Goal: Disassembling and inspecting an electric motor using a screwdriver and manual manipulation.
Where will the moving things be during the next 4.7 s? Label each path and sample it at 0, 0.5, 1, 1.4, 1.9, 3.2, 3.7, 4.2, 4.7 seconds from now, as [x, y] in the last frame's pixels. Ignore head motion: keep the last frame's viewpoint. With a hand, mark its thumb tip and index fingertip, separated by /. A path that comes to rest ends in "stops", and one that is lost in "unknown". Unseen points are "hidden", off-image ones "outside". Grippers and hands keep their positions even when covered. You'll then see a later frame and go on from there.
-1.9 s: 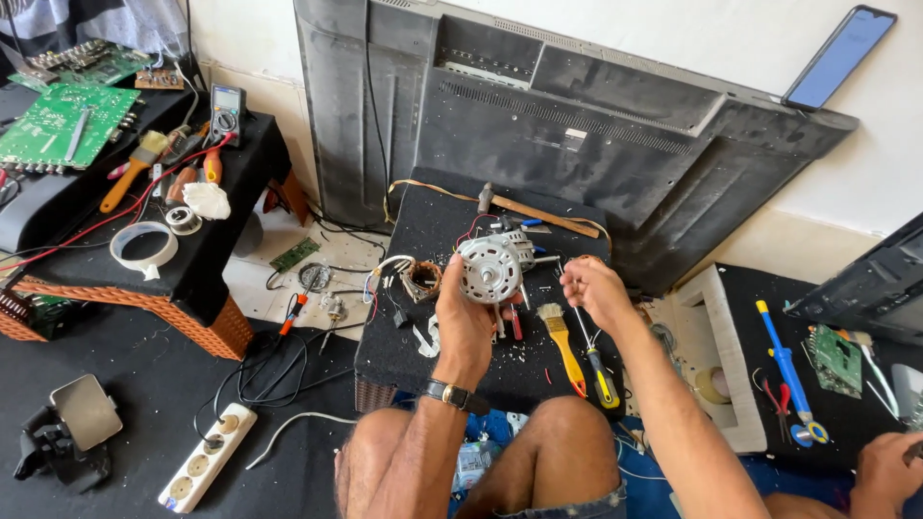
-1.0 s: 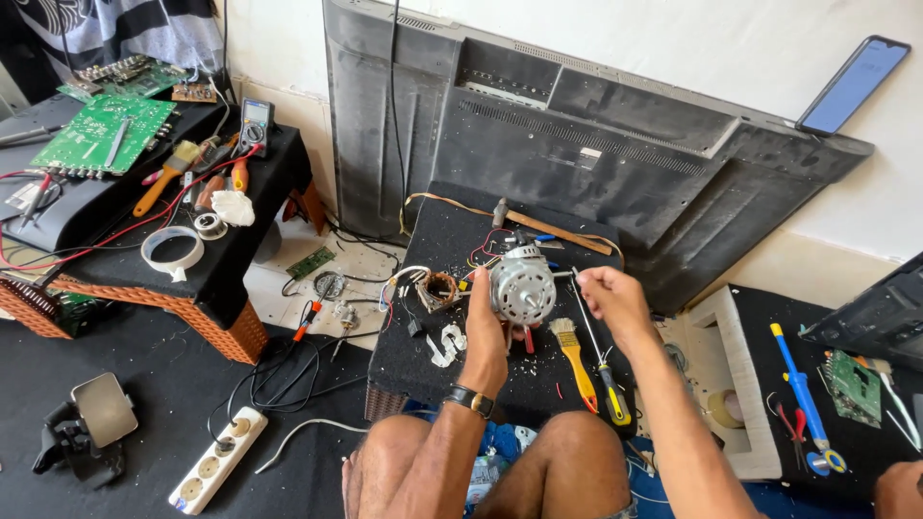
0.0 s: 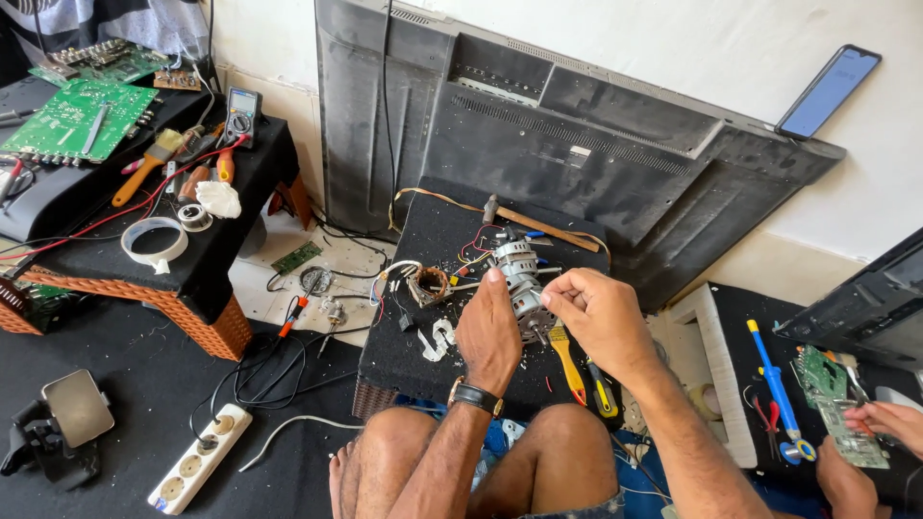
silver electric motor: [528, 310] [527, 307] [530, 311] [534, 318] [549, 319] [567, 347] [566, 352] [570, 350] [570, 344]
left hand: [488, 271]/[502, 281] [494, 268]/[510, 302] [496, 270]/[511, 306] [496, 275]/[506, 293] [574, 316]/[540, 296] [582, 378]/[579, 323] [582, 381]/[581, 327] [588, 373]/[579, 325] [592, 366]/[577, 324]
right hand: [550, 300]/[545, 299] [545, 302]/[543, 298] [542, 295]/[543, 292] [574, 293]/[567, 277] [616, 286]/[607, 283] [598, 334]/[588, 328] [597, 336]/[587, 324] stops

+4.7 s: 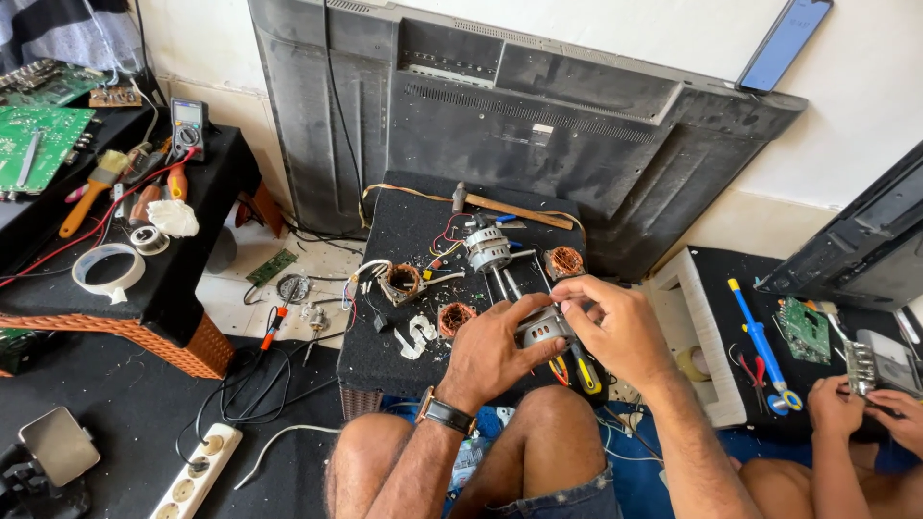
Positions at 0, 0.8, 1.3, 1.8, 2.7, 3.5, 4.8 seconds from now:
silver electric motor: [541, 324] [535, 326] [513, 294] [502, 292] stops
long screwdriver with black and yellow handle: [573, 340] [573, 340] [567, 326] [633, 335] [643, 360] stops
left hand: [563, 344]/[548, 304] [558, 333]/[540, 299] [530, 301]/[502, 265] [515, 304]/[488, 262] stops
right hand: [569, 308]/[554, 297] [571, 296]/[553, 281] [572, 370]/[582, 349] [669, 388]/[678, 347] [687, 414]/[689, 384] [692, 420]/[694, 384] [691, 408]/[684, 379]

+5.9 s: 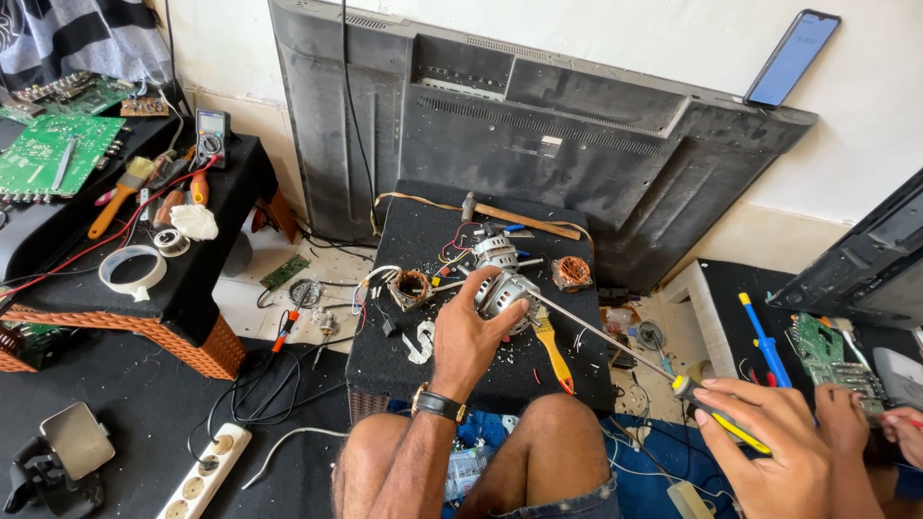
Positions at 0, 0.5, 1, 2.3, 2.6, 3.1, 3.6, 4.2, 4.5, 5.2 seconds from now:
right hand: [700, 426]/[700, 397] [702, 425]/[702, 396] [707, 423]/[703, 394] [712, 430]/[706, 398] [722, 432]/[722, 400] [708, 432]/[707, 408] [709, 434]/[706, 407] [710, 434]/[706, 417] stops

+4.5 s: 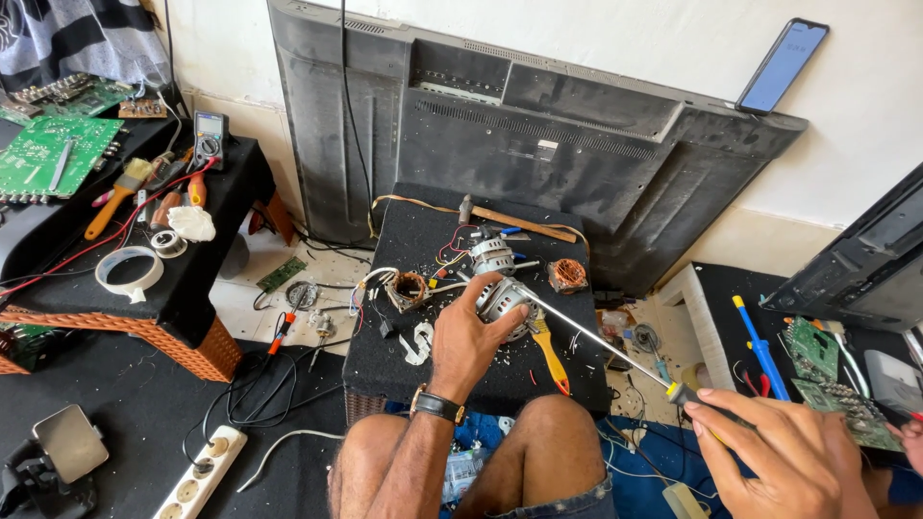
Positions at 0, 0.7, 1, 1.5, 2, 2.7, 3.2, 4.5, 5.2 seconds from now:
long screwdriver with black and yellow handle: [652, 376] [653, 377] [652, 377] [652, 377] [654, 377] [645, 390] [642, 394] [645, 395] [648, 399]
right hand: [708, 433]/[700, 415] [705, 431]/[701, 416] [709, 431]/[700, 418] [714, 435]/[706, 420] [707, 436]/[702, 416] [694, 446]/[696, 418] [692, 445]/[693, 422] [690, 452]/[703, 428] [695, 445]/[699, 430]

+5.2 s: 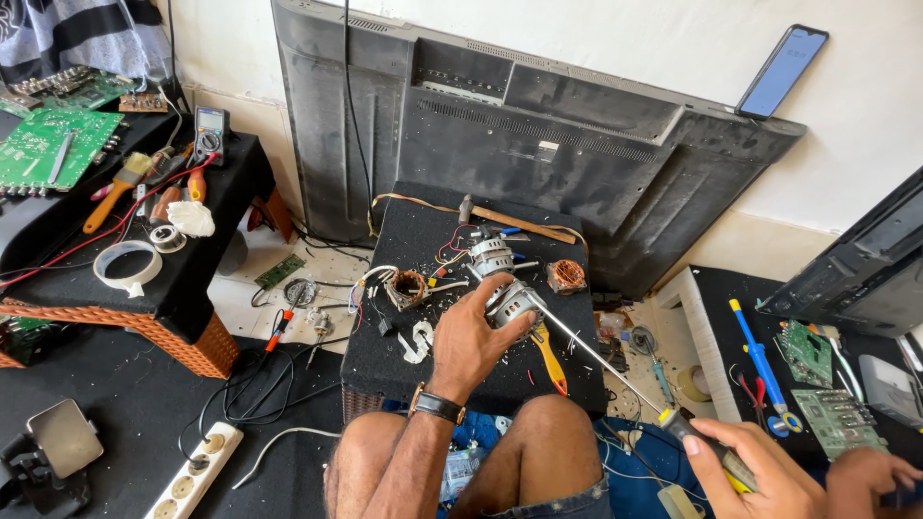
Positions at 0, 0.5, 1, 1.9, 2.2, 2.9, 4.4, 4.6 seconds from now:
left hand: [531, 318]/[509, 278] [529, 316]/[511, 278] [530, 317]/[511, 279] [525, 312]/[505, 272] [524, 313]/[503, 272] [521, 311]/[501, 271] [523, 310]/[499, 268] [520, 307]/[495, 266]
right hand: [692, 445]/[696, 430] [687, 460]/[698, 434] [674, 471]/[704, 423] [675, 468]/[694, 441] [689, 461]/[693, 440] [702, 452]/[711, 433] [732, 445]/[746, 440] [684, 467]/[748, 440]

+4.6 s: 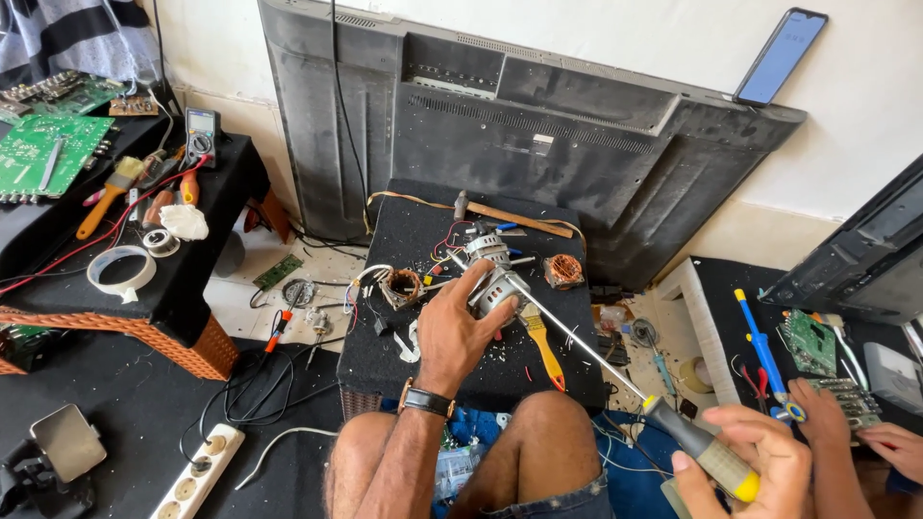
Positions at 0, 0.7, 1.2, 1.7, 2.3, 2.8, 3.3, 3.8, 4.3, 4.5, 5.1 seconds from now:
silver electric motor: [496, 291] [497, 292] [494, 288] [497, 289] [497, 288] [499, 285] [496, 282] [492, 282] [491, 283] [486, 281] [483, 278]
long screwdriver with black and yellow handle: [633, 388] [633, 392] [628, 390] [631, 394] [635, 389] [625, 401] [619, 394] [620, 392] [623, 387] [620, 383] [613, 377]
left hand: [514, 303]/[488, 262] [515, 305]/[488, 264] [510, 300]/[483, 259] [513, 303]/[487, 261] [510, 300]/[484, 257] [515, 303]/[488, 259] [511, 299]/[489, 254] [507, 296]/[488, 253] [507, 297]/[487, 253] [504, 294]/[480, 253] [499, 289]/[475, 248]
right hand: [684, 461]/[748, 433] [678, 458]/[724, 428] [673, 463]/[712, 436] [690, 455]/[701, 435] [704, 457]/[716, 437] [678, 459]/[694, 437] [660, 468]/[708, 434] [689, 451]/[690, 435] [708, 450]/[702, 437] [670, 458]/[731, 427] [673, 454]/[707, 427]

